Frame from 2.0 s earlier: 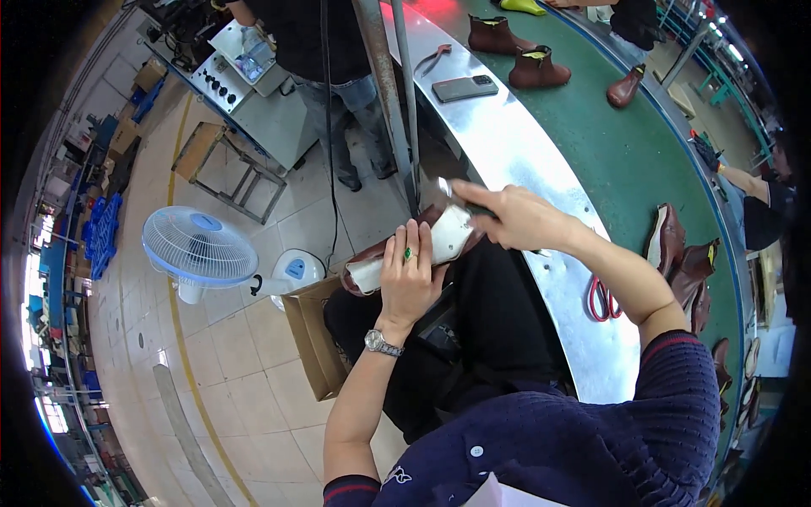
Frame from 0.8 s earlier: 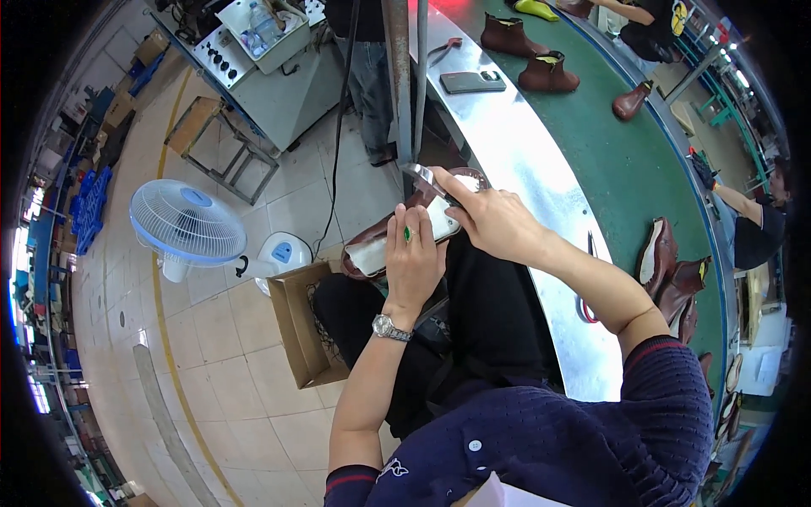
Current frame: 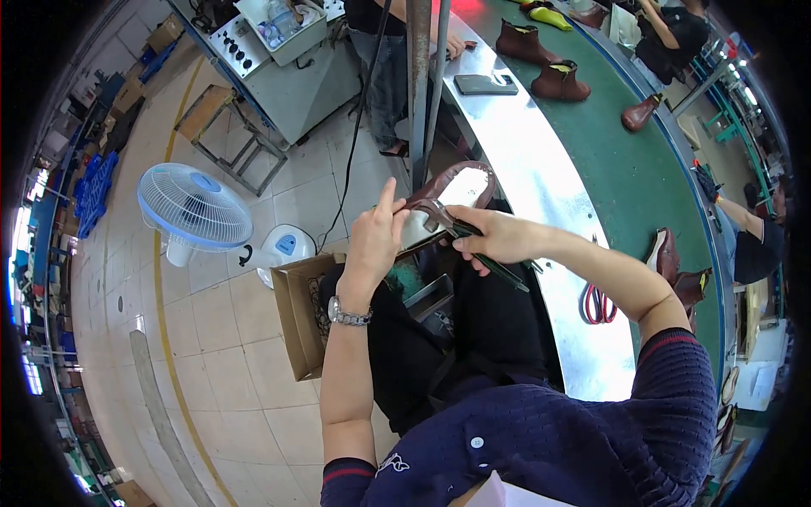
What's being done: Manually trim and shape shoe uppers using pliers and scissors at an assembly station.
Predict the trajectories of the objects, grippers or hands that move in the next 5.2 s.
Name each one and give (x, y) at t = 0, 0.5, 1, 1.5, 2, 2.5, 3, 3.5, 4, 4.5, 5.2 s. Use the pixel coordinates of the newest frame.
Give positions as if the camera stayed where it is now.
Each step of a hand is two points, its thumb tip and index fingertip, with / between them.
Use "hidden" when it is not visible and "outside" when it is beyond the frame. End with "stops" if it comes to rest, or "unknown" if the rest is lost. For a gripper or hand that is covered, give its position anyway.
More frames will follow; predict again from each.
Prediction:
brown leather boot with white insole: (433, 209) (426, 215) (418, 212) (419, 208) (421, 246) (392, 291) (399, 293) (400, 297) (396, 298) (396, 298) (397, 290)
green-handled lasting pliers: (464, 231) (438, 205) (423, 202) (398, 210) (460, 210) (394, 308) (412, 312) (358, 245) (370, 267) (369, 296) (408, 336)
left hand: (411, 219)/(393, 184) (417, 246)/(407, 206) (420, 243)/(402, 215) (402, 257)/(365, 213) (423, 288)/(348, 235) (375, 325)/(369, 317) (362, 284)/(391, 265) (374, 281)/(370, 256) (380, 287)/(374, 262) (392, 308)/(382, 277) (369, 315)/(400, 304)
right hand: (458, 248)/(444, 222) (454, 225)/(432, 181) (441, 230)/(419, 185) (418, 238)/(405, 189) (480, 226)/(463, 190) (436, 321)/(396, 292) (445, 324)/(401, 297) (388, 243)/(339, 237) (390, 269)/(342, 252) (398, 303)/(351, 280) (453, 313)/(402, 327)

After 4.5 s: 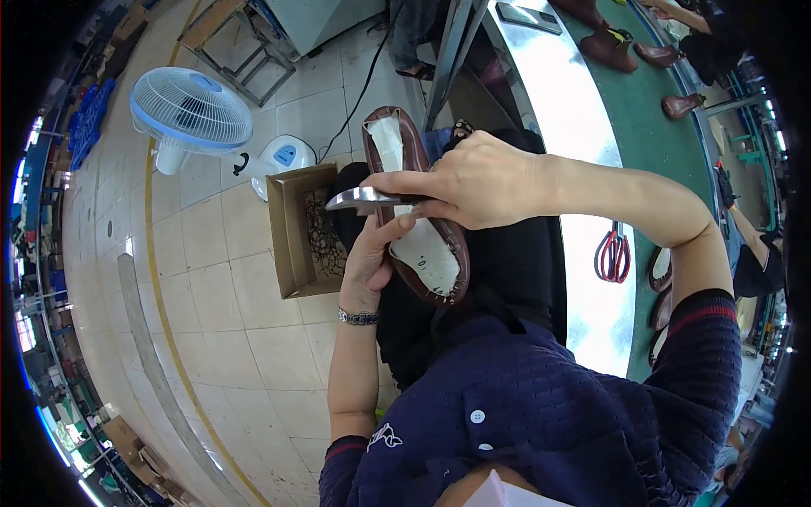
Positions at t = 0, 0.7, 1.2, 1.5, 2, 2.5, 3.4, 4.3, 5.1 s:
brown leather boot with white insole: (414, 209) (414, 202) (390, 218) (353, 209) (391, 185) (393, 192) (413, 215) (429, 212) (478, 257)
green-handled lasting pliers: (390, 199) (429, 252) (357, 235) (370, 245) (393, 260) (416, 277) (399, 241) (519, 145) (520, 284)
left hand: (410, 218)/(399, 185) (378, 226)/(414, 219) (407, 179)/(436, 173) (398, 124)/(424, 129) (461, 121)/(483, 133) (371, 238)/(386, 231) (395, 257)/(422, 242) (445, 236)/(415, 181) (469, 211)/(464, 209)
right hand: (423, 211)/(371, 178) (484, 232)/(423, 241) (361, 227)/(330, 208) (334, 218)/(312, 199) (411, 213)/(392, 190) (454, 284)/(427, 265) (460, 240)/(388, 216) (523, 147)/(494, 145) (515, 272)/(509, 294)

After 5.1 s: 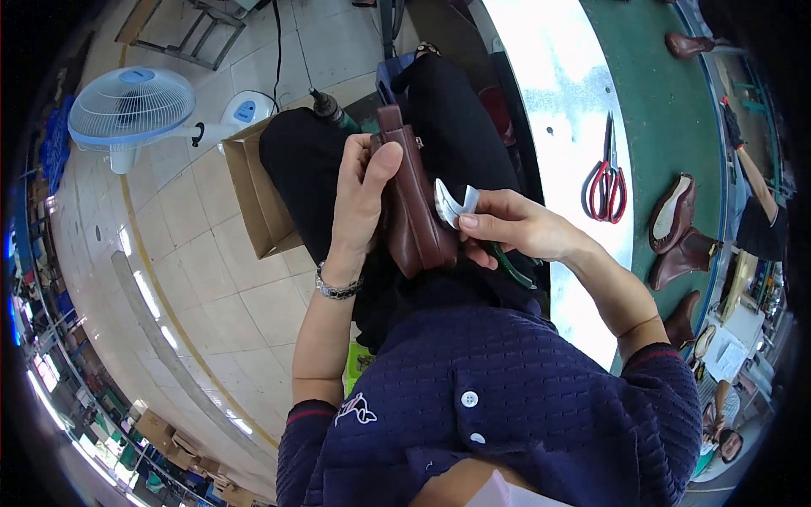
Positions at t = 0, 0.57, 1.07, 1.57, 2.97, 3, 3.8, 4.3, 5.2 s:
brown leather boot with white insole: (412, 200) (415, 218) (381, 189) (372, 151) (681, 157) (675, 163) stops
brown leather boot with white insole: outside outside outside outside outside outside outside (644, 11) (616, 29)
green-handled lasting pliers: (474, 228) (465, 238) (452, 193) (559, 148) (577, 157) stops
left hand: (387, 144)/(395, 142) (392, 161)/(402, 160) (352, 145)/(372, 131) (380, 102)/(420, 112) (373, 92)/(402, 88) (376, 92)/(404, 89) (387, 99)/(406, 97) (492, 95)/(486, 64) (597, 101)/(594, 13)
right hand: (459, 217)/(459, 242) (439, 249)/(502, 264) (416, 223)/(464, 237) (535, 147)/(538, 131) (673, 159)/(691, 158) (682, 161)/(703, 158) outside unknown

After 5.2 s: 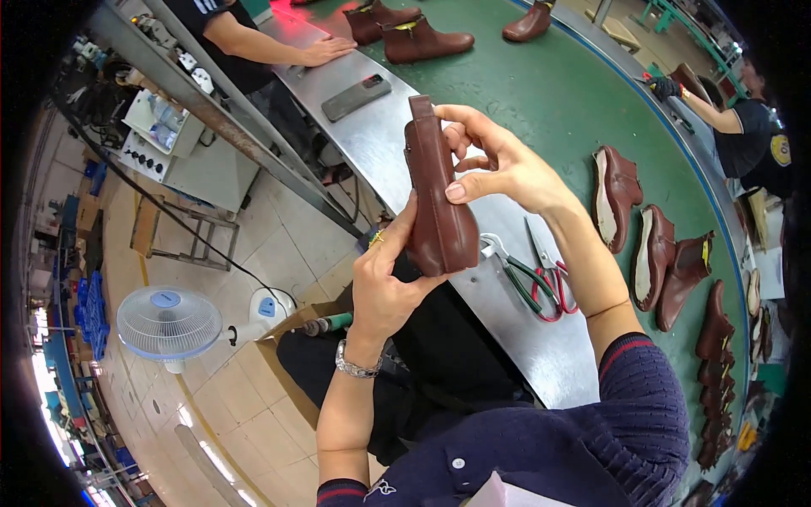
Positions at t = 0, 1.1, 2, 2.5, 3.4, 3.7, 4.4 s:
brown leather boot with white insole: (437, 193) (314, 394) (325, 361) (322, 361) (330, 351) stops
green-handled lasting pliers: (514, 270) (517, 251) (303, 321) (309, 322) (265, 317) (270, 322) (329, 334)
left hand: (455, 269)/(416, 193) (285, 403)/(297, 382) (270, 328)/(266, 314) (271, 336)/(269, 323) (274, 329)/(273, 323) (274, 334)/(257, 320) (377, 401)/(333, 357)
right hand: (451, 198)/(433, 115) (514, 265)/(520, 236) (297, 337)/(298, 304) (325, 334)/(295, 302) (288, 312)/(248, 295) (294, 320)/(253, 307) (348, 394)/(319, 335)

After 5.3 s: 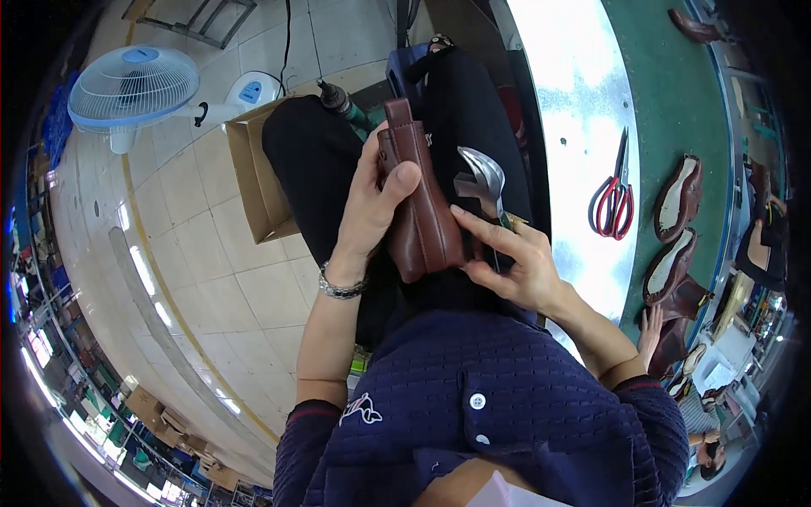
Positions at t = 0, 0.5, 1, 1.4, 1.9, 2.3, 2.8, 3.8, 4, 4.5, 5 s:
brown leather boot with white insole: (418, 200) (420, 146) (310, 156) (324, 128) (329, 140) (346, 149) (342, 148) (375, 128) (375, 128) (399, 116) (415, 17)
green-handled lasting pliers: (495, 207) (496, 152) (598, 132) (592, 140) (592, 140) (592, 140) (592, 140) (592, 140) (592, 140) (592, 130) (599, 138)
red-handled scissors: (615, 194) (615, 194) (615, 194) (609, 193) (614, 170) (491, 155) (381, 160) (587, 79) (570, 40) (570, 30) (570, 30)
left hand: (416, 175)/(406, 124) (432, 239)/(397, 152) (270, 183)/(274, 167) (294, 136)/(294, 129) (279, 162)/(277, 165) (315, 167)/(291, 144) (325, 146)/(291, 123) (154, 130)/(152, 122) (150, 154)/(146, 144) (419, 125)/(418, 77) outside/(386, 3)
right hand: (470, 266)/(456, 212) (463, 211)/(457, 147) (572, 163)/(595, 130) (599, 220)/(619, 220) (591, 178)/(590, 170) (481, 189)/(464, 181) (422, 138)/(410, 217) (561, 105)/(580, 97) (547, 69)/(564, 62) (568, 136)/(606, 120) (576, 129)/(585, 114)

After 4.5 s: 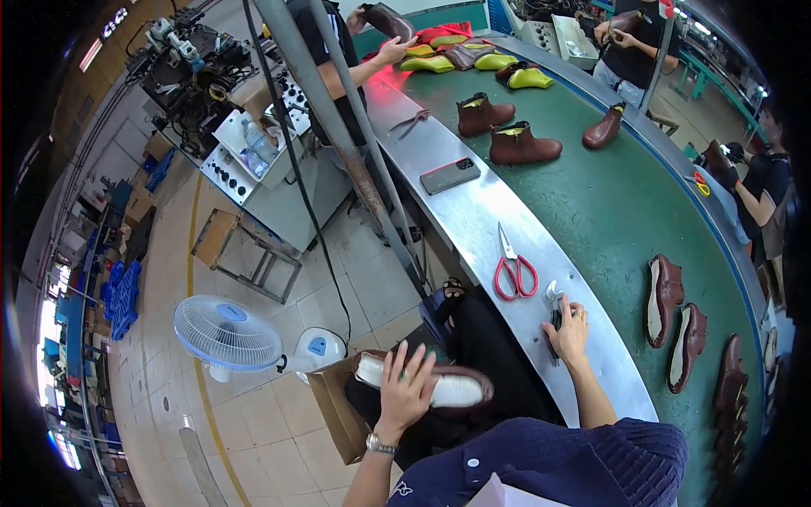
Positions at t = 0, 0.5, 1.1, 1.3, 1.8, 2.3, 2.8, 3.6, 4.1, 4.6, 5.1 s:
brown leather boot with white insole: (424, 385) (417, 319) (410, 340) (414, 339) (409, 338) (405, 338) (406, 334) (412, 335) (403, 332) (398, 332) (395, 335)
green-handled lasting pliers: (556, 317) (558, 323) (452, 314) (451, 327) (424, 284) (427, 289) (433, 297) (442, 340) (403, 325) (395, 334) (376, 338)
left hand: (439, 381)/(430, 356) (404, 301)/(399, 304) (440, 351)/(396, 305) (439, 350)/(410, 311) (441, 346)/(418, 313) (436, 346)/(411, 315) (438, 342)/(411, 312) (420, 361)/(397, 325) (417, 353)/(395, 329) (415, 346)/(392, 327) (393, 368)/(377, 345)
right hand: (548, 327)/(568, 296) (544, 325)/(552, 304) (453, 328)/(435, 307) (463, 338)/(446, 307) (448, 315)/(429, 284) (446, 306)/(428, 274) (447, 304)/(431, 272) (450, 348)/(435, 326) (434, 328)/(404, 303) (425, 335)/(396, 308) (403, 347)/(380, 310)

